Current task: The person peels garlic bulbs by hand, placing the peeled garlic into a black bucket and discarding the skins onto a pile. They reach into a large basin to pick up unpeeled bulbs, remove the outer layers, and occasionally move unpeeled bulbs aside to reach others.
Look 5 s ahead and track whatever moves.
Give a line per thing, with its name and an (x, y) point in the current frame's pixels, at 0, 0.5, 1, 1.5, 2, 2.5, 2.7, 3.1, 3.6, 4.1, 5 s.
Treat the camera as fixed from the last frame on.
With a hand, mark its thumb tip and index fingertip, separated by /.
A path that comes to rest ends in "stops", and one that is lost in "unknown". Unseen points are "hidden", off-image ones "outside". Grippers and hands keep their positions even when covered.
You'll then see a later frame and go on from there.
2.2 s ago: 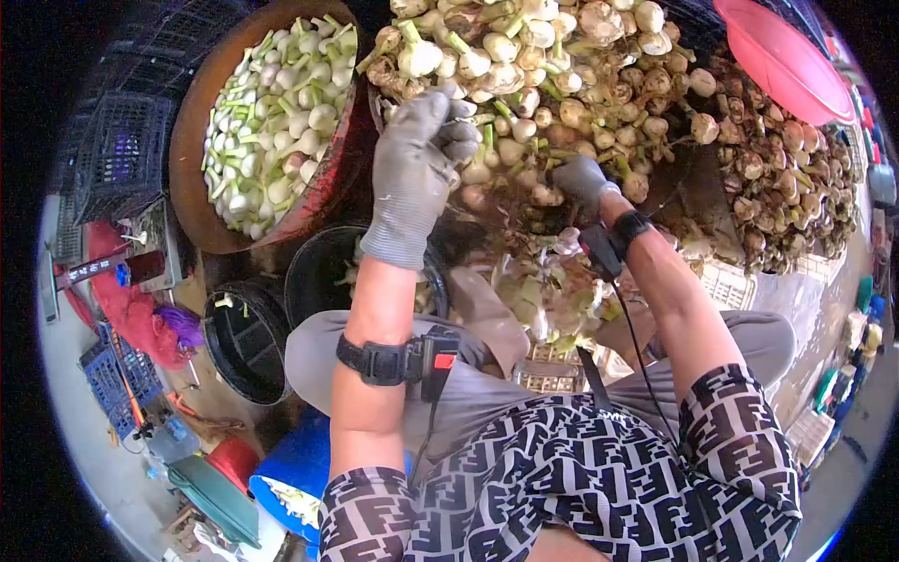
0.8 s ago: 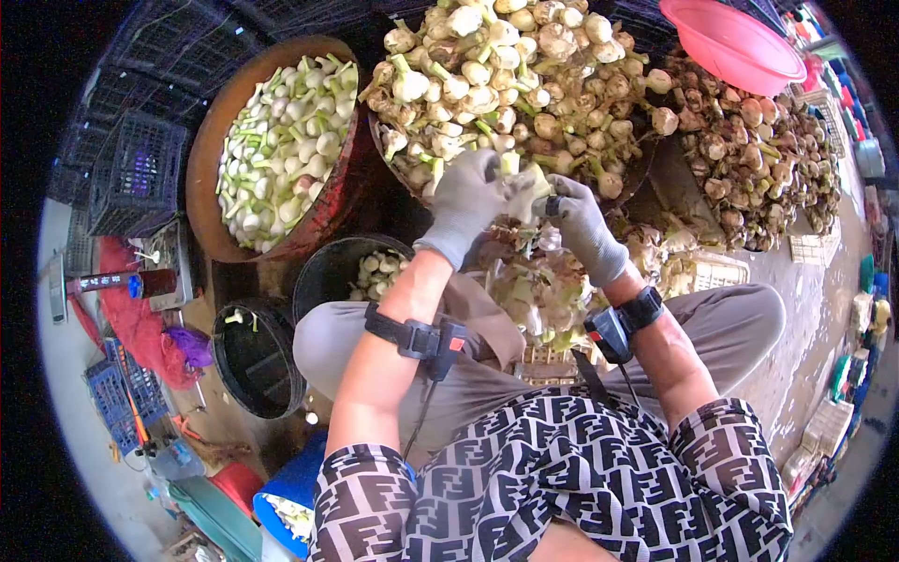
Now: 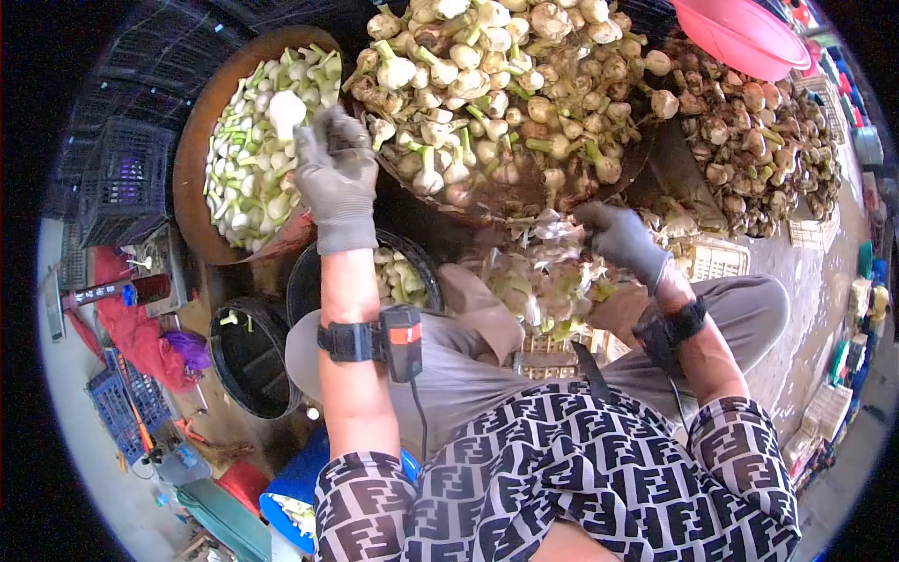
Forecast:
garlic bulb: hidden hidden (491, 178) (494, 181) (528, 180) (533, 187) (528, 186) (506, 175) (498, 161) (510, 185) (534, 193)
left hand: (298, 130)/(321, 115) (374, 90)/(400, 84) (439, 113)/(457, 113) (466, 124)/(462, 115) (536, 207)/(523, 153) (548, 214)/(534, 159) (540, 211)/(525, 159) (486, 149)/(513, 162) (478, 140)/(499, 158) (488, 157)/(489, 157) (510, 166)/(516, 162)
right hand: (584, 234)/(580, 218) (505, 196)/(506, 193) (513, 177)/(510, 170) (515, 175)/(512, 165) (563, 161)/(549, 170) (557, 170)/(554, 183) (552, 174)/(546, 177) (543, 186)/(537, 169) (547, 209)/(538, 194) (623, 191)/(608, 174) (568, 230)/(579, 227)

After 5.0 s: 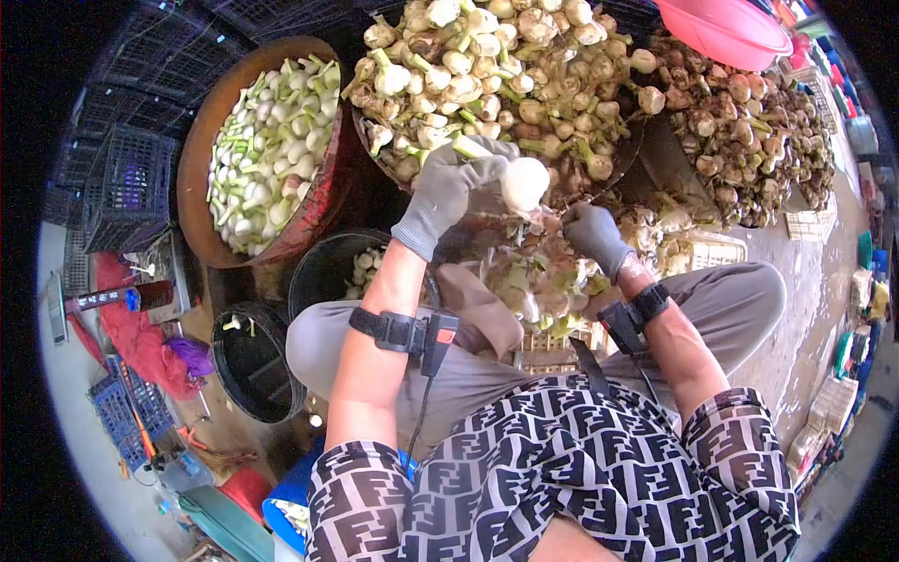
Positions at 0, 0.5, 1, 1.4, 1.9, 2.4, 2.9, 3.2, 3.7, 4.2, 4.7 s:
garlic bulb: (523, 183) (517, 188) (312, 111) hidden hidden hidden hidden hidden hidden hidden hidden
garlic bulb: hidden hidden hidden hidden (497, 170) (511, 168) (494, 160) (490, 159) (505, 163) (474, 140) (284, 107)
small knife: (553, 215) (522, 221) hidden hidden hidden hidden hidden hidden hidden hidden hidden
left hand: (498, 158)/(504, 154) (499, 165)/(499, 164) (341, 110)/(322, 104) (409, 110)/(402, 98) (495, 192)/(489, 146) (512, 167)/(509, 148) (466, 130)/(487, 137) (479, 136)/(468, 136) (483, 146)/(492, 141) (439, 128)/(463, 121) (298, 125)/(327, 110)
right hand: (561, 224)/(571, 221) (508, 215)/(502, 208) (522, 181)/(509, 171) (498, 172)/(506, 169) (509, 156)/(503, 160) (542, 172)/(530, 170) (516, 176)/(511, 164) (521, 177)/(515, 168) (571, 182)/(565, 164) (545, 209)/(544, 179) (544, 217)/(530, 204)

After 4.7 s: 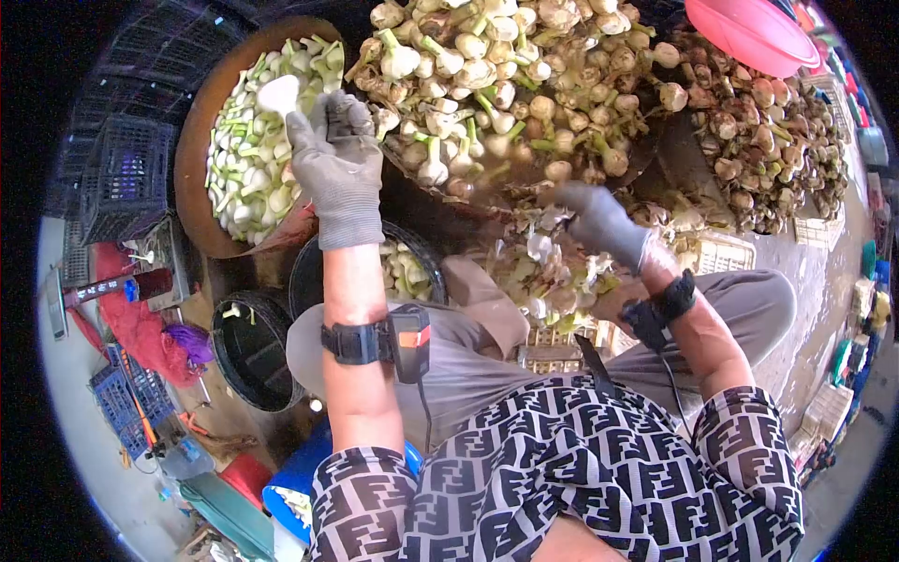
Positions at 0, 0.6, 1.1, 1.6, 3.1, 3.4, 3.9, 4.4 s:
garlic bulb: hidden hidden (542, 174) (593, 206) (667, 234) (657, 234) (674, 239) (660, 217)
left hand: (295, 115)/(328, 98) (400, 85)/(424, 83) (543, 184)/(537, 151) (579, 222)/(594, 189) (669, 247)/(662, 209) (669, 255)/(682, 220) (686, 248)/(677, 223) (667, 217)/(657, 200)
right hand: (560, 217)/(546, 203) (551, 176)/(549, 171) (562, 168)/(550, 170) (610, 203)/(596, 210) (680, 240)/(680, 243) (649, 242)/(646, 241) (673, 246)/(674, 242) (669, 229)/(667, 215)

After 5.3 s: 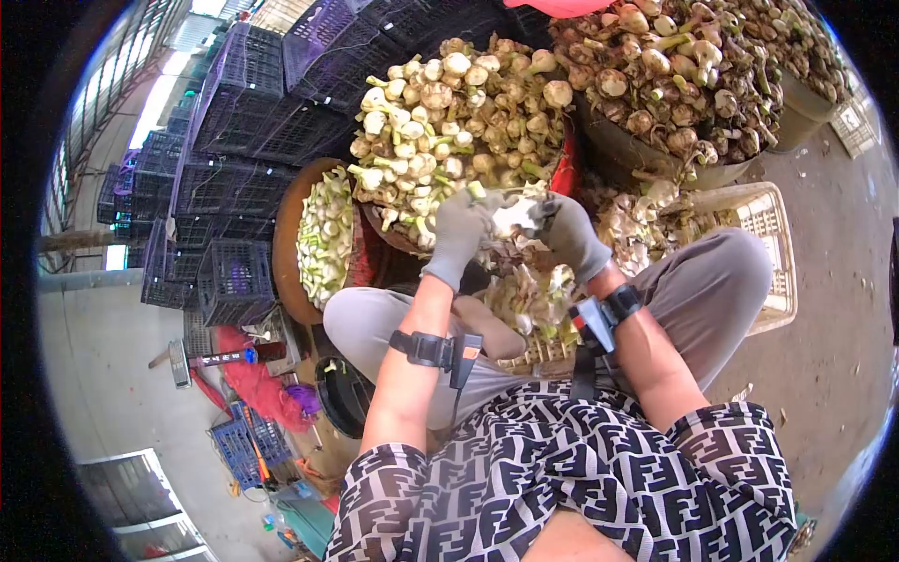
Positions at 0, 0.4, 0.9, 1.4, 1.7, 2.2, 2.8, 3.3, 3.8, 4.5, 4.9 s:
garlic bulb: (503, 215) (467, 194) (481, 199) (511, 210) (480, 188) (390, 217) (394, 341) hidden hidden hidden hidden
left hand: (494, 196)/(494, 196) (452, 183)/(472, 185) (451, 187)/(457, 183) (486, 191)/(492, 191) (447, 172)/(465, 171) (356, 222)/(353, 220) (388, 341)/(382, 334) (421, 313)/(420, 303) (434, 308)/(433, 299) (429, 292)/(428, 283) (415, 249)/(397, 223)
right hand: (534, 211)/(525, 211) (519, 226)/(529, 211) (546, 179)/(547, 169) (528, 194)/(529, 184) (553, 184)/(541, 173) (542, 172)/(530, 158) (458, 241)/(448, 230) (455, 258)/(447, 257) (636, 204)/(627, 195) (509, 213)/(515, 211) (456, 219)/(456, 210)

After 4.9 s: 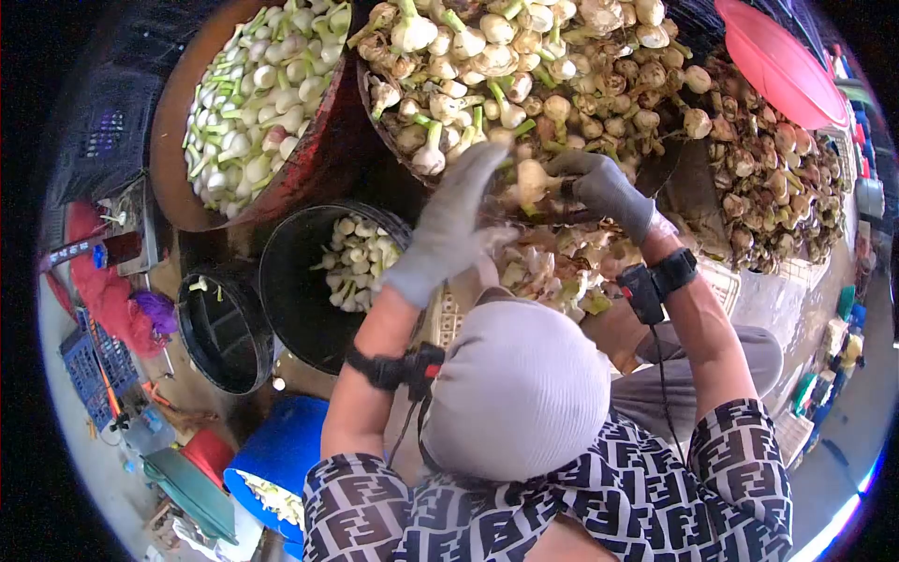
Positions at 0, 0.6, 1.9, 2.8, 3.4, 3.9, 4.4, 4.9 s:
garlic bulb: (532, 181) (505, 205) (496, 196) (528, 214) (509, 197) (502, 205) (515, 220) (508, 218)
left hand: (507, 215)/(503, 157) (504, 223)/(502, 174) (511, 204)/(485, 174) (521, 193)/(516, 185) (502, 195)/(501, 177) (490, 209)/(492, 188) (497, 219)/(503, 199) (484, 211)/(487, 190)
right hand: (559, 189)/(553, 170) (523, 196)/(518, 195) (521, 204)/(513, 185) (580, 212)/(574, 201) (546, 211)/(545, 188) (574, 208)/(577, 196) (558, 215)/(558, 200) (553, 209)/(557, 199)

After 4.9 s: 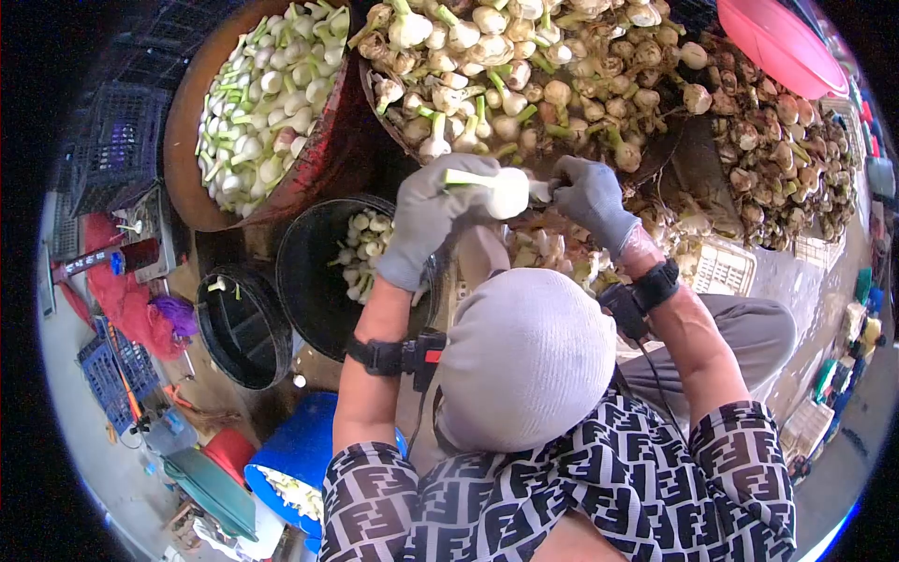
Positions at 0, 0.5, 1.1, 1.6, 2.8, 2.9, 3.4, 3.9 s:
garlic bulb: hidden (516, 179) (513, 179) (506, 187) (498, 186) (506, 189) (434, 145) (465, 151)
small knife: (542, 190) (541, 178) (539, 162) hidden hidden hidden hidden hidden
left hand: (483, 188)/(484, 167) (356, 125)/(377, 113) (515, 201)/(503, 144) (523, 212)/(504, 158) (497, 173)/(485, 166) (489, 178)/(491, 167) (394, 149)/(416, 132) (456, 166)/(458, 146)
right hand: (555, 187)/(559, 177) (523, 184)/(535, 179) (530, 156)/(521, 161) (523, 173)/(521, 180) (572, 174)/(573, 166) (590, 194)/(608, 166) (599, 254)/(603, 216) (566, 166)/(554, 164)

